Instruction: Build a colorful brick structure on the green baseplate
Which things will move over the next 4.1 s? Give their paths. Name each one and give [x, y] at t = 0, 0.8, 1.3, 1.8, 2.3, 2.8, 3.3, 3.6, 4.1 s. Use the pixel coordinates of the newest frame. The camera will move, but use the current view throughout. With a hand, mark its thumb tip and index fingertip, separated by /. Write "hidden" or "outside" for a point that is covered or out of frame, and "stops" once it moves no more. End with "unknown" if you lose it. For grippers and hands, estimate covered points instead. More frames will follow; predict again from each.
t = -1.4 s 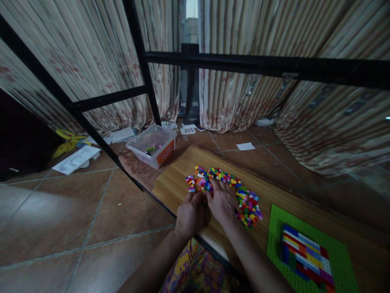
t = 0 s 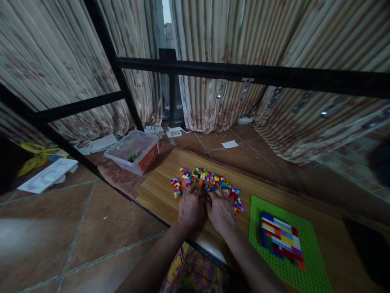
yellow brick: hidden hidden hidden hidden [200, 194] [234, 229] [291, 258] [283, 254] [279, 250]
left hand: [200, 198]/[203, 198] [208, 196]/[209, 199] [212, 198]/[209, 207] [205, 189]/[205, 195] [204, 193]/[202, 192] [240, 237]/[235, 232] [262, 251]/[261, 246] [260, 242]/[262, 235] [268, 245]/[269, 232]
right hand: [209, 200]/[207, 196] [211, 196]/[209, 199] [214, 196]/[210, 203] [210, 186]/[208, 195] [209, 193]/[205, 188] [239, 236]/[234, 229] [304, 268]/[293, 260] [296, 264]/[285, 254] [290, 258]/[281, 251]

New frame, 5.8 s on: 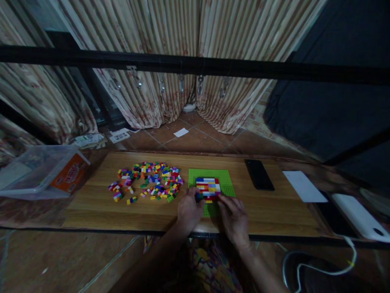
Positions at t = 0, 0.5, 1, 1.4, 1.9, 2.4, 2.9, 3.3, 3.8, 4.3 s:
dark green brick: [144, 186] [144, 186] [144, 186] [144, 186] [144, 186] hidden hidden hidden [189, 222] [216, 204]
left hand: [201, 201]/[199, 192] [174, 217]/[178, 208] [158, 216]/[162, 211] [157, 218]/[161, 212] [157, 219]/[161, 214] [154, 220]/[159, 213] [154, 215]/[159, 211] [172, 219]/[175, 219] [188, 223]/[188, 220] [192, 217]/[195, 216]
right hand: [222, 204]/[218, 198] [211, 218]/[207, 212] [178, 197]/[175, 196] [172, 193]/[169, 193] [145, 188]/[142, 189] [145, 188]/[143, 190] [158, 214]/[154, 216] [174, 221]/[165, 224] [193, 222]/[190, 219] [219, 207]/[216, 205]

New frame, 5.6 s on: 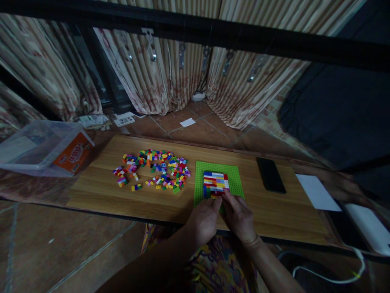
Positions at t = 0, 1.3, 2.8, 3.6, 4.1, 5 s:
left hand: [214, 216]/[221, 199] [217, 210]/[220, 201] [225, 210]/[218, 203] [226, 210]/[220, 202] [207, 201]/[206, 190] [205, 200]/[205, 186]
right hand: [224, 204]/[224, 190] [225, 201]/[226, 186] [225, 220]/[220, 215] [228, 213]/[224, 209] [228, 197]/[222, 195] [223, 194]/[223, 191]

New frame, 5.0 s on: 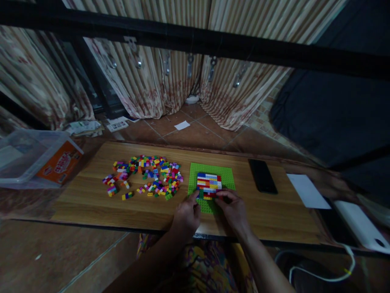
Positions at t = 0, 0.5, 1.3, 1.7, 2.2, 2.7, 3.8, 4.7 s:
left hand: [198, 206]/[199, 191] [185, 214]/[188, 199] [111, 185]/[94, 180] [123, 181]/[119, 170] [127, 185]/[131, 177] [130, 185]/[133, 184] [140, 182]/[146, 188] [135, 184]/[140, 185]
right hand: [217, 198]/[216, 195] [221, 179]/[222, 173] [158, 183]/[156, 174] [150, 181]/[149, 178] [154, 184]/[153, 179] [156, 184]/[155, 175] [143, 179]/[143, 181] [142, 179]/[140, 180]

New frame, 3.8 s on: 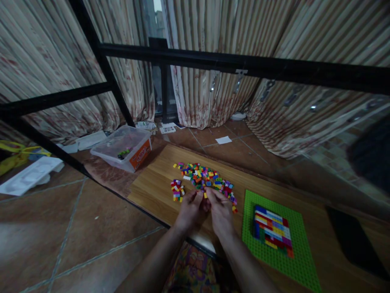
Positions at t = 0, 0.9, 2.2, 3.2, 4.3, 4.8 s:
orange brick: hidden [200, 194] [296, 228] [259, 207] stops
left hand: [205, 191]/[207, 198] [201, 190]/[202, 192] [256, 222]/[254, 219] [252, 218]/[254, 200] [255, 220]/[255, 203] [232, 225]/[237, 206]
right hand: [208, 189]/[203, 189] [206, 187]/[201, 187] [303, 232]/[295, 223] [264, 211]/[260, 204] [262, 212]/[257, 209] [263, 210]/[259, 203]

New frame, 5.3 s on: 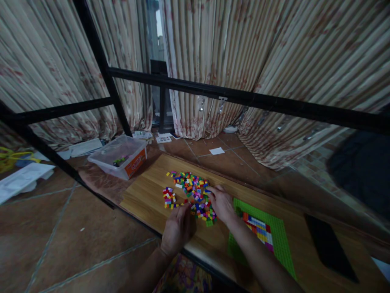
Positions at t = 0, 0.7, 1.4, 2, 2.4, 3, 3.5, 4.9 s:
blue brick: [208, 192] [233, 220] [252, 216] [251, 217] [251, 216] [250, 216] hidden hidden
right hand: [210, 194]/[206, 192] [235, 223]/[230, 216] [254, 220]/[249, 214] [252, 223]/[246, 213] [251, 219]/[248, 214] [250, 219]/[246, 216] [232, 207]/[228, 204] [257, 224]/[255, 223]

